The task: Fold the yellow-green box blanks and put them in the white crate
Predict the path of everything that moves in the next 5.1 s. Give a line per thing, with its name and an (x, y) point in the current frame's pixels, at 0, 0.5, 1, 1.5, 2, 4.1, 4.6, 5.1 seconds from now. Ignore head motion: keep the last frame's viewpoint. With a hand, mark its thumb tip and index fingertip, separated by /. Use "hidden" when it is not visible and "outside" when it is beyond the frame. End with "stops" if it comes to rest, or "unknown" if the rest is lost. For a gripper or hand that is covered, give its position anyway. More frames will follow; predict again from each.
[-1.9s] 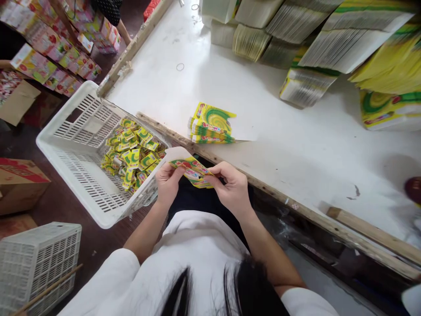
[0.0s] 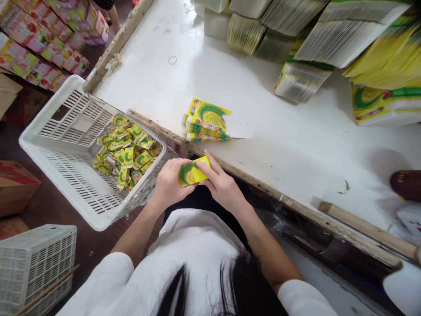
yellow-green box blank: (193, 172) (196, 173) (165, 166) (138, 159) hidden hidden hidden hidden
yellow-green box blank: (209, 115) (209, 115) (209, 115) (207, 122) (166, 161) (205, 187) (200, 203) (202, 203)
right hand: (202, 180)/(194, 164) (209, 182)/(199, 176) (205, 151)/(212, 122) (218, 140)/(221, 119) (184, 178)/(176, 168) (198, 175)/(200, 174) (194, 222)/(202, 183) (200, 208)/(200, 195)

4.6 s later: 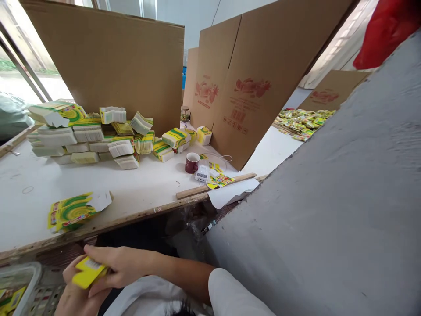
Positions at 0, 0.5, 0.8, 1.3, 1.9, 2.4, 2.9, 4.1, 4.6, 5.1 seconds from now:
yellow-green box blank: (88, 272) (94, 273) (92, 267) (82, 261) (77, 248) (80, 247) (70, 244) hidden hidden hidden
yellow-green box blank: (76, 213) (76, 213) (76, 213) (76, 213) (76, 213) (76, 213) (76, 213) (32, 262) (84, 229) (88, 244)
right hand: (85, 297)/(82, 252) (96, 280)/(95, 270) (93, 278)/(92, 267) (91, 266)/(85, 260) (86, 253)/(82, 242) (93, 252)/(89, 246) (87, 244)/(82, 223) (50, 293)/(54, 262) (98, 225)/(89, 230) (85, 236)/(82, 226)

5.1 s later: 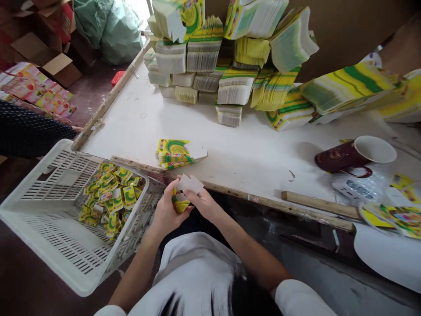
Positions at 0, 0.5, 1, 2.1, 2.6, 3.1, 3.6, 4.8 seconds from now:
yellow-green box blank: (176, 150) (176, 150) (176, 150) (176, 156) (199, 157) (202, 158) (154, 196) (192, 206)
small stack of yellow-green box blanks: (176, 154) (176, 154) (176, 154) (174, 160) (198, 162) stops
left hand: (188, 205)/(177, 181) (186, 203)/(177, 181) (180, 202)/(175, 184) (165, 195)/(160, 184) (182, 200)/(180, 188) (191, 198)/(190, 187) (138, 189)/(160, 186) (195, 213)/(187, 191)
right hand: (184, 192)/(179, 174) (182, 202)/(172, 186) (186, 200)/(178, 196) (186, 165)/(176, 149) (209, 170)/(194, 143) (212, 166)/(209, 155) (166, 221)/(167, 199) (188, 197)/(179, 186)

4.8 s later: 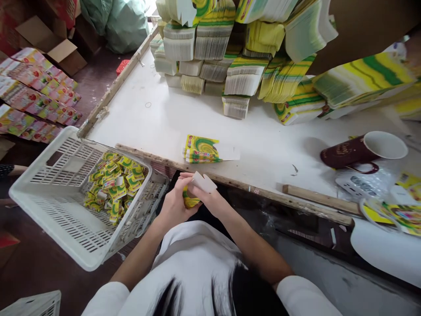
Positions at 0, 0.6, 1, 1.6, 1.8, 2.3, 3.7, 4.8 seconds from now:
yellow-green box blank: (193, 193) (185, 184) (186, 184) hidden hidden hidden hidden hidden
yellow-green box blank: (205, 147) (205, 147) (205, 147) (204, 146) (197, 151) (165, 179) (185, 194) (108, 174)
left hand: (195, 200)/(188, 178) (186, 193)/(181, 177) (188, 193)/(184, 175) (146, 181)/(132, 171) (181, 188)/(175, 172) (151, 182)/(174, 171) (192, 197)/(181, 173) (129, 179)/(105, 171)
right hand: (190, 183)/(181, 174) (192, 188)/(185, 173) (192, 191)/(185, 183) (213, 154)/(211, 143) (206, 165)/(204, 149) (172, 199)/(177, 180) (190, 192)/(179, 175) (214, 153)/(211, 145)

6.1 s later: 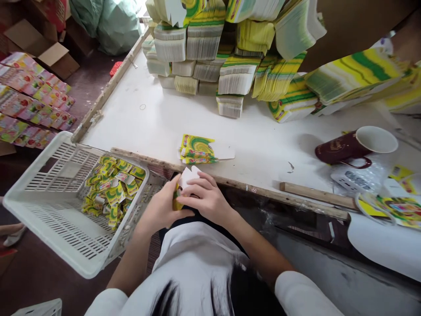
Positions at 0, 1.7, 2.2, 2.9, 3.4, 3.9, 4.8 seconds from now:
yellow-green box blank: (184, 187) (104, 175) hidden hidden hidden hidden hidden
yellow-green box blank: (200, 147) (199, 146) (161, 189) (182, 183) (193, 196) (185, 185) (110, 183)
left hand: (188, 211)/(177, 174) (132, 180)/(102, 172) (159, 183)/(169, 177) (152, 202)/(156, 167) (194, 205)/(188, 184) (186, 196)/(177, 175) (130, 186)/(102, 177)
right hand: (188, 197)/(180, 196) (209, 156)/(208, 143) (174, 205)/(176, 182) (195, 182)/(187, 185) (187, 190)/(181, 172) (189, 190)/(182, 173) (207, 155)/(207, 143)

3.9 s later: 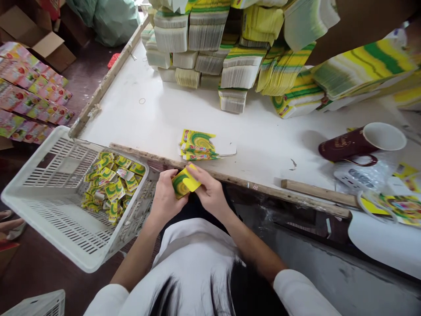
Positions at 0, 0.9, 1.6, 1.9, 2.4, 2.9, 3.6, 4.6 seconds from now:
yellow-green box blank: (185, 182) (109, 179) hidden hidden hidden hidden hidden hidden
yellow-green box blank: (201, 141) (199, 141) (158, 179) (170, 180) (177, 184) (183, 186) (182, 182) hidden
yellow-green box blank: hidden hidden (203, 141) (203, 141) (203, 141) (203, 141) (203, 141) (150, 179)
left hand: (187, 193)/(178, 172) (130, 182)/(100, 173) (135, 178)/(157, 169) (162, 180)/(158, 174) (186, 193)/(176, 168) (186, 196)/(180, 177) (186, 192)/(180, 173) (143, 179)/(156, 172)
right hand: (190, 187)/(183, 169) (209, 151)/(209, 138) (163, 208)/(167, 183) (184, 185)/(181, 182) (183, 191)/(184, 168) (179, 199)/(177, 165) (188, 189)/(179, 183) (161, 212)/(166, 181)

